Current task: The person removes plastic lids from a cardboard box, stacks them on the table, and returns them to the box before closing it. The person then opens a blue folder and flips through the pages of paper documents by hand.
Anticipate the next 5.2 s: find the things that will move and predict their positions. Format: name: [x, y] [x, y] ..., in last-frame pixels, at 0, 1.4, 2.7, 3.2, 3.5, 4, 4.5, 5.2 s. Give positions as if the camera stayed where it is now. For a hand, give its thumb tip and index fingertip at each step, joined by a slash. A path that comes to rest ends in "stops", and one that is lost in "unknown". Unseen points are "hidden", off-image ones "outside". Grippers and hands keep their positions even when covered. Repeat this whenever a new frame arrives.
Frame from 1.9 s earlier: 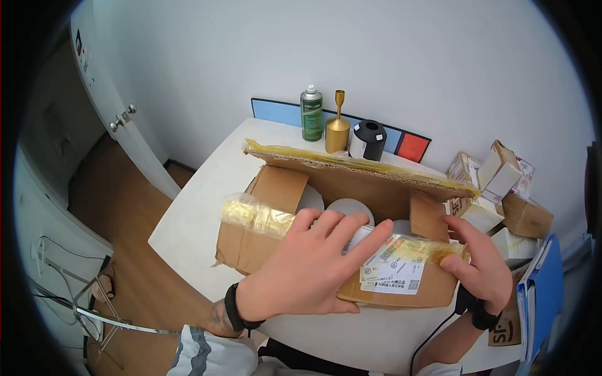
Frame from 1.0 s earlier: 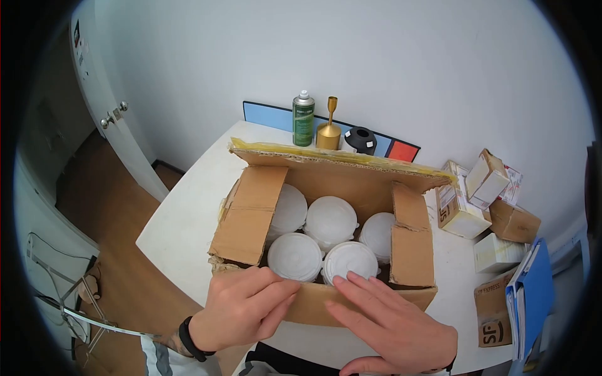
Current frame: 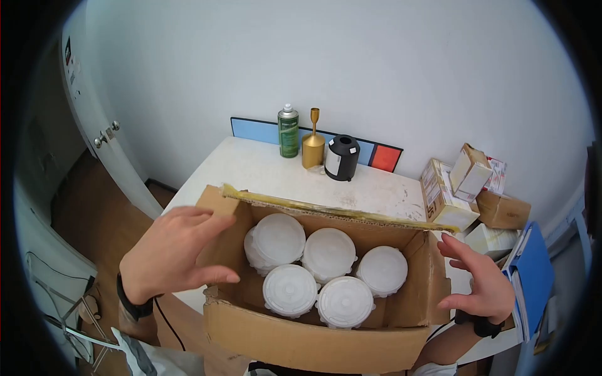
white plastic lids: [279, 238] [301, 223] [363, 203] stops
white plastic lids: [329, 252] [329, 252] [347, 270] [353, 259] [356, 252] [363, 213] [368, 179] [368, 179]
white plastic lids: [383, 269] [400, 292] [385, 287] [383, 264] [384, 274] [391, 278] [399, 274] [401, 288]
white plastic lids: hidden hidden hidden hidden hidden [343, 255] [361, 258] [352, 273]
left hand: [235, 285]/[226, 219] [308, 253]/[305, 207] [322, 283]/[353, 255] [334, 269]/[352, 244] [339, 271]/[355, 231] [395, 201]/[419, 147] [333, 267]/[367, 250] [339, 299]/[367, 259]
right hand: [439, 309]/[447, 238] [401, 308]/[412, 271] [389, 294]/[391, 260] [397, 287]/[381, 246] [397, 299]/[389, 255] [392, 302]/[397, 250] [395, 295]/[403, 244] [399, 315]/[398, 264]

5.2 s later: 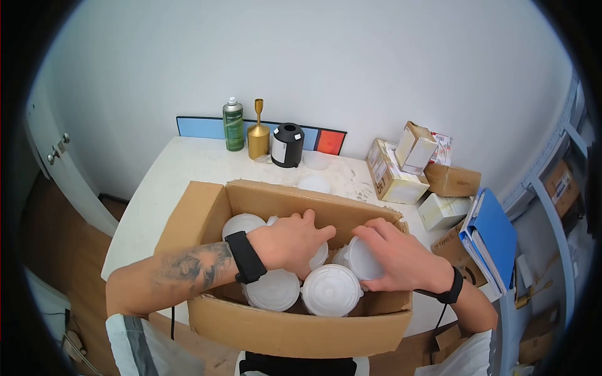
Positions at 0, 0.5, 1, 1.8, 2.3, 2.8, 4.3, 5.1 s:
white plastic lids: [365, 258] [343, 189] hidden hidden hidden hidden hidden hidden
white plastic lids: [314, 252] [315, 240] [347, 212] [310, 149] stops
white plastic lids: [331, 290] [331, 290] [331, 290] [342, 295] [349, 299] [347, 299] [346, 179] [346, 179]
white plastic lids: hidden [362, 264] [357, 264] [364, 265] [362, 251] [364, 257] [358, 233] [368, 177]
left hand: [307, 278]/[326, 236] [300, 262]/[315, 221] [340, 245]/[346, 190] [337, 304]/[330, 271] [342, 288]/[341, 267] [344, 300]/[345, 274] [317, 293]/[316, 271] [317, 291]/[314, 269]
right hand: [369, 283]/[357, 235] [359, 239]/[354, 189] [379, 293]/[358, 253] [381, 278]/[363, 240] [370, 277]/[348, 239] [369, 273]/[365, 241] [368, 245]/[369, 221] [379, 166]/[391, 135]

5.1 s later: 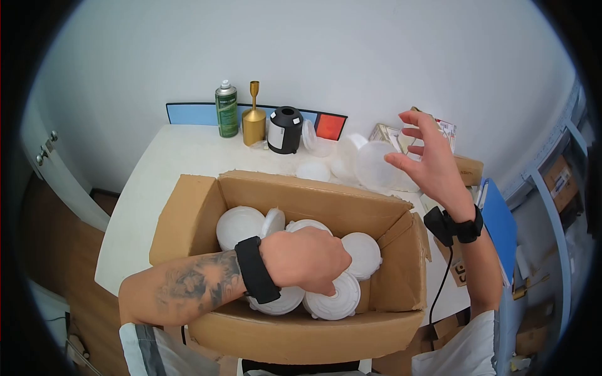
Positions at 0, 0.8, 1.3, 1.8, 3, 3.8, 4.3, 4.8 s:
white plastic lids: [374, 164] [333, 141] stops
white plastic lids: [333, 295] [338, 297] [345, 296] [381, 139] [368, 159] hidden hidden hidden
white plastic lids: [358, 255] [359, 255] [363, 266] [362, 277] [378, 171] [352, 165] stops
white plastic lids: [308, 229] [308, 229] [308, 229] [308, 229] [316, 247] [323, 240] [333, 219] [335, 179]
left hand: [324, 291]/[320, 266] [339, 296]/[334, 273] [347, 293]/[346, 268] [370, 137]/[346, 132] [307, 270]/[328, 232] [327, 257]/[323, 213] [346, 235]/[358, 181] [371, 197]/[372, 157]
right hand: [392, 153]/[404, 120] [380, 271]/[369, 243] [358, 254]/[358, 245] [360, 260]/[358, 256] [412, 175]/[428, 160] [370, 268]/[361, 248] [356, 267]/[346, 251] [358, 270]/[349, 255]

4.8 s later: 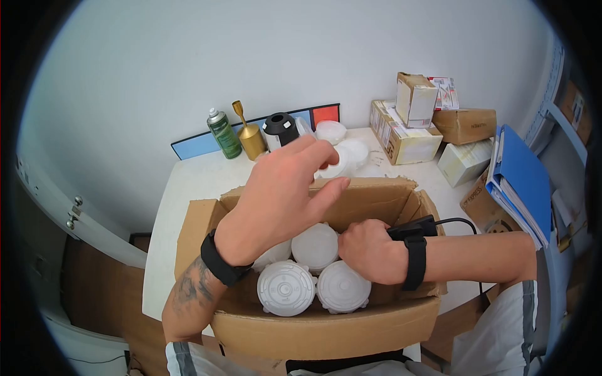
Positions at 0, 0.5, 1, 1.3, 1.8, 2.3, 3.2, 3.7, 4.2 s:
white plastic lids: hidden hidden [349, 235] [355, 191] [301, 154] stops
white plastic lids: [315, 244] [325, 250] [322, 254] [324, 253] [325, 255] [326, 257] [325, 237] [326, 134] [323, 138]
white plastic lids: hidden hidden hidden [371, 260] [358, 274] [346, 285] [340, 295] stops
left hand: [342, 187]/[335, 145] [308, 270]/[333, 233] [311, 262]/[325, 234] [312, 266]/[323, 235] [324, 262]/[333, 240] [317, 265]/[326, 234] [312, 253]/[326, 209] [331, 165]/[309, 100] [291, 227]/[270, 218]
right hand: [370, 260]/[360, 245] [370, 253]/[357, 236] [366, 231]/[362, 226] [373, 180]/[361, 172] [359, 265]/[362, 236] [372, 273]/[376, 255] [349, 297]/[348, 272] [349, 288]/[333, 267] [346, 284]/[335, 266]

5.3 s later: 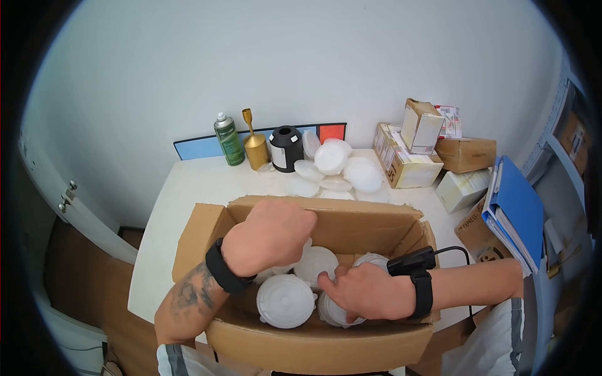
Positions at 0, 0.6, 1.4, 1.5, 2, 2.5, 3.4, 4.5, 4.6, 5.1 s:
white plastic lids: [337, 309] [339, 309] [336, 297] [338, 291] [369, 185] [369, 185] [369, 185] hidden hidden hidden
white plastic lids: hidden hidden hidden [339, 308] [339, 308] [336, 307] [338, 307] [364, 190] [359, 194] hidden
white plastic lids: hidden hidden hidden hidden hidden hidden [289, 299] [279, 307] [280, 308] [379, 183]
left hand: [287, 240]/[294, 233] [329, 215]/[324, 199] [295, 296]/[297, 277] [296, 293]/[298, 274] [291, 292]/[294, 281] [289, 294]/[297, 275] [344, 220]/[328, 198] [283, 304]/[292, 286] [283, 300]/[291, 284] [353, 182]/[334, 154]
right hand: [352, 316]/[340, 285] [346, 298]/[330, 278] [354, 310]/[354, 292] [354, 299]/[356, 279] [347, 284]/[352, 262] [349, 314]/[353, 296] [353, 298]/[353, 295] [378, 194]/[382, 164] [368, 198]/[379, 172] [359, 314]/[354, 294]

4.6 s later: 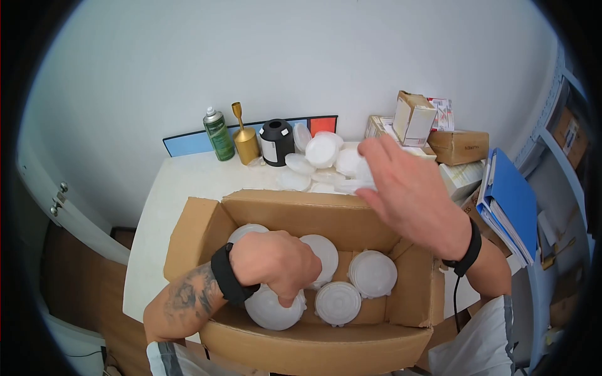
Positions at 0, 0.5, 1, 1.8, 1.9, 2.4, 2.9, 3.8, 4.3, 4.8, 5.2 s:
white plastic lids: [276, 305] [374, 175] [403, 204] hidden hidden hidden hidden hidden hidden hidden hidden
white plastic lids: [318, 258] [318, 258] [328, 261] [305, 261] [328, 240] hidden hidden hidden hidden hidden hidden
white plastic lids: [338, 303] [337, 306] [337, 310] [334, 310] [333, 310] [334, 318] [331, 175] hidden hidden hidden hidden
white plastic lids: hidden hidden hidden hidden hidden hidden [376, 306] [377, 314] [365, 253] [342, 161] [393, 198]
white plastic lids: hidden [294, 303] [294, 303] [294, 303] [294, 303] [293, 304] [291, 305] [341, 186] hidden hidden hidden
left hand: [278, 297]/[286, 280] [348, 174]/[328, 145] [324, 272]/[341, 244] [306, 253]/[302, 235] [324, 234]/[310, 217] [302, 292]/[308, 274] [294, 296]/[299, 278] [323, 254]/[318, 233] [294, 301]/[301, 282] [289, 307]/[296, 287] [304, 300]/[310, 285]
right hand: [363, 190]/[374, 164] [355, 309]/[350, 288] [346, 299]/[343, 294] [340, 298]/[338, 295] [339, 301]/[337, 297] [345, 326]/[342, 307] [372, 263]/[367, 231] [387, 319]/[393, 306] [368, 305]/[375, 299] [378, 148]/[389, 139] [365, 276]/[361, 266]

